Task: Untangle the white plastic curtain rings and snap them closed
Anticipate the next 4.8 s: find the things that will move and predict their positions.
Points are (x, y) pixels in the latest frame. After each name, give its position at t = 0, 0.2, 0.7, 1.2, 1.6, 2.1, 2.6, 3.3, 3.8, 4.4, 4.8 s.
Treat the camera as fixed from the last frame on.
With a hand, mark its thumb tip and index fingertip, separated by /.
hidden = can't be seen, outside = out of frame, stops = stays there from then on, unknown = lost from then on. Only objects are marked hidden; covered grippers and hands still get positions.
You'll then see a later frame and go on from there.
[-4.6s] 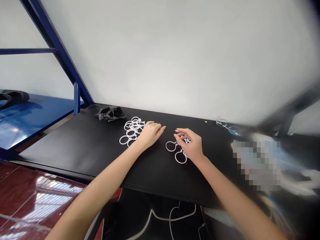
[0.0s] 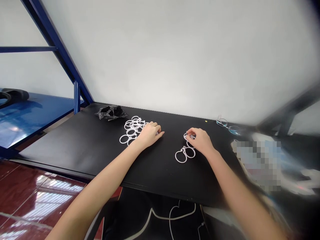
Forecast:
white plastic curtain ring: (190, 137) (190, 136) (191, 132) (171, 135) (168, 136) (162, 133) (156, 133) hidden hidden hidden hidden
white plastic curtain ring: hidden hidden (186, 136) (186, 136) (186, 136) (186, 136) (186, 137) (185, 131) (172, 135) (170, 138) (164, 133)
left hand: (164, 132)/(159, 135) (164, 131)/(160, 134) (168, 131)/(165, 134) (177, 141)/(177, 132) (175, 142)/(174, 134) (164, 138)/(168, 133) (161, 135)/(159, 131) (165, 131)/(165, 131) (177, 140)/(178, 132) (176, 144)/(176, 138) (168, 137)/(173, 127)
right hand: (189, 135)/(188, 136) (188, 136)/(186, 136) (192, 127)/(193, 123) (178, 133)/(177, 132) (176, 136)/(175, 136) (187, 130)/(183, 127) (185, 133)/(187, 132) (186, 129)/(189, 126) (173, 135)/(174, 134) (174, 137)/(173, 138) (185, 129)/(185, 127)

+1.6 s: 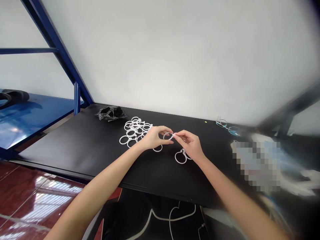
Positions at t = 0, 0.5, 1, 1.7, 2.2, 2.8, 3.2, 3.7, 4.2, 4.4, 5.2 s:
white plastic curtain ring: (168, 137) (161, 134) (156, 134) hidden hidden hidden hidden hidden hidden hidden hidden
white plastic curtain ring: (186, 137) (186, 137) (186, 137) (184, 131) (172, 135) (170, 138) (164, 133) (163, 136) hidden hidden hidden
white plastic curtain ring: hidden hidden hidden (183, 142) (183, 142) (183, 142) (183, 142) (184, 141) (175, 138) (173, 138) hidden
left hand: (174, 143)/(174, 135) (163, 139)/(167, 134) (160, 136)/(159, 132) (165, 132)/(165, 131) (176, 141)/(178, 133) (175, 144)/(176, 139) (168, 138)/(172, 128) (166, 139)/(165, 133) (178, 146)/(179, 132) (174, 138)/(176, 134) (170, 135)/(174, 136)
right hand: (175, 137)/(174, 137) (186, 131)/(183, 128) (185, 134)/(186, 133) (186, 129)/(188, 126) (173, 136)/(173, 135) (174, 138)/(172, 139) (185, 129)/(185, 127) (178, 141)/(177, 141) (177, 134)/(176, 132) (177, 134)/(177, 133) (171, 144)/(169, 144)

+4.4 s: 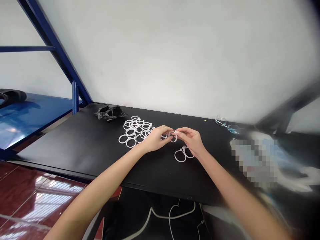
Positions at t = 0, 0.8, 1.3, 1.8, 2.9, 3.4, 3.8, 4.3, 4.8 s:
white plastic curtain ring: (173, 137) hidden hidden (164, 135) hidden hidden hidden hidden hidden
white plastic curtain ring: (180, 156) (180, 156) (180, 156) (180, 156) (169, 135) (167, 135) (166, 135) (164, 135) hidden
white plastic curtain ring: (189, 153) (189, 153) (189, 153) (189, 153) (189, 153) (189, 153) (189, 153) (189, 153) (174, 137)
left hand: (173, 137)/(176, 133) (170, 134)/(173, 135) (167, 137)/(169, 142) (166, 128)/(162, 133) (171, 128)/(172, 132) (169, 139)/(172, 142) (168, 137)/(168, 145) (170, 137)/(165, 136) (175, 137)/(173, 134)
right hand: (177, 133)/(177, 131) (170, 143)/(168, 143) (169, 148)/(166, 148) (174, 147)/(175, 144) (174, 136)/(173, 135) (172, 145)/(170, 142) (172, 144)/(169, 146) (187, 145)/(181, 143) (176, 135)/(178, 133)

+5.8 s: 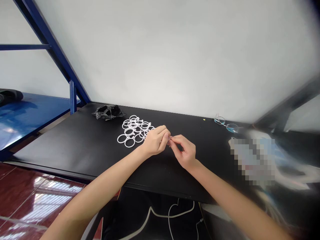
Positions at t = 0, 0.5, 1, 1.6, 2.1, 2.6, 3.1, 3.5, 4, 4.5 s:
pile of white curtain rings: (136, 131) (136, 131) (140, 132) (144, 128) (150, 129) (168, 129) (171, 126) (175, 126) stops
white plastic curtain ring: hidden hidden hidden (136, 116) (136, 116) (146, 120) (158, 124) stops
white plastic curtain ring: (122, 139) (122, 139) (122, 139) (130, 141) (135, 145) (137, 147) (137, 147) (137, 142) (147, 140) (152, 133)
left hand: (168, 134)/(170, 140) (168, 131)/(167, 139) (157, 122)/(156, 125) (136, 128)/(137, 119) (153, 133)/(153, 124) (146, 117)/(144, 114) (155, 127)/(158, 121) (137, 139)/(141, 142) (146, 139)/(147, 138) (152, 132)/(152, 131)
right hand: (171, 142)/(168, 142) (171, 140)/(168, 137) (176, 133)/(175, 130) (151, 143)/(156, 125) (156, 140)/(157, 129) (175, 140)/(176, 132) (180, 134)/(179, 131) (182, 132)/(181, 131) (184, 130)/(182, 131) (184, 130)/(182, 131)

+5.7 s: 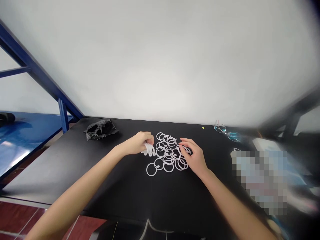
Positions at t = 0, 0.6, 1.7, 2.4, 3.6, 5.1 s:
stacked bunch of white curtain rings: (149, 149) (147, 167) (164, 130) (173, 137) stops
left hand: (145, 145)/(150, 147) (145, 159)/(149, 163) (183, 126)/(190, 127) (171, 140)/(182, 130) (169, 136)/(176, 136) (168, 141)/(173, 137)
right hand: (181, 145)/(178, 146) (182, 145)/(180, 145) (161, 150)/(174, 115) (163, 149)/(165, 147) (171, 137)/(171, 149) (157, 152)/(166, 156)

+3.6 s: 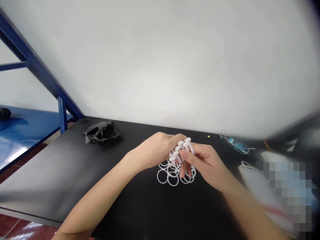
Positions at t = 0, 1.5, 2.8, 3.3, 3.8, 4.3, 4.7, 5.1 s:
stacked bunch of white curtain rings: (182, 151) (179, 150) (181, 149) (194, 142) (201, 147) (197, 143) (192, 146) (161, 144)
left hand: (177, 148)/(184, 149) (174, 153)/(180, 148) (170, 150)/(160, 158) (178, 146)/(167, 155) (183, 144)/(173, 154) (182, 145)/(187, 151) (179, 147)/(195, 142) (156, 147)/(160, 148)
right hand: (180, 152)/(179, 164) (164, 169)/(173, 172) (173, 157)/(184, 177) (186, 149)/(190, 166) (193, 155)/(198, 178) (188, 153)/(187, 169) (186, 152)/(184, 166) (167, 146)/(167, 147)

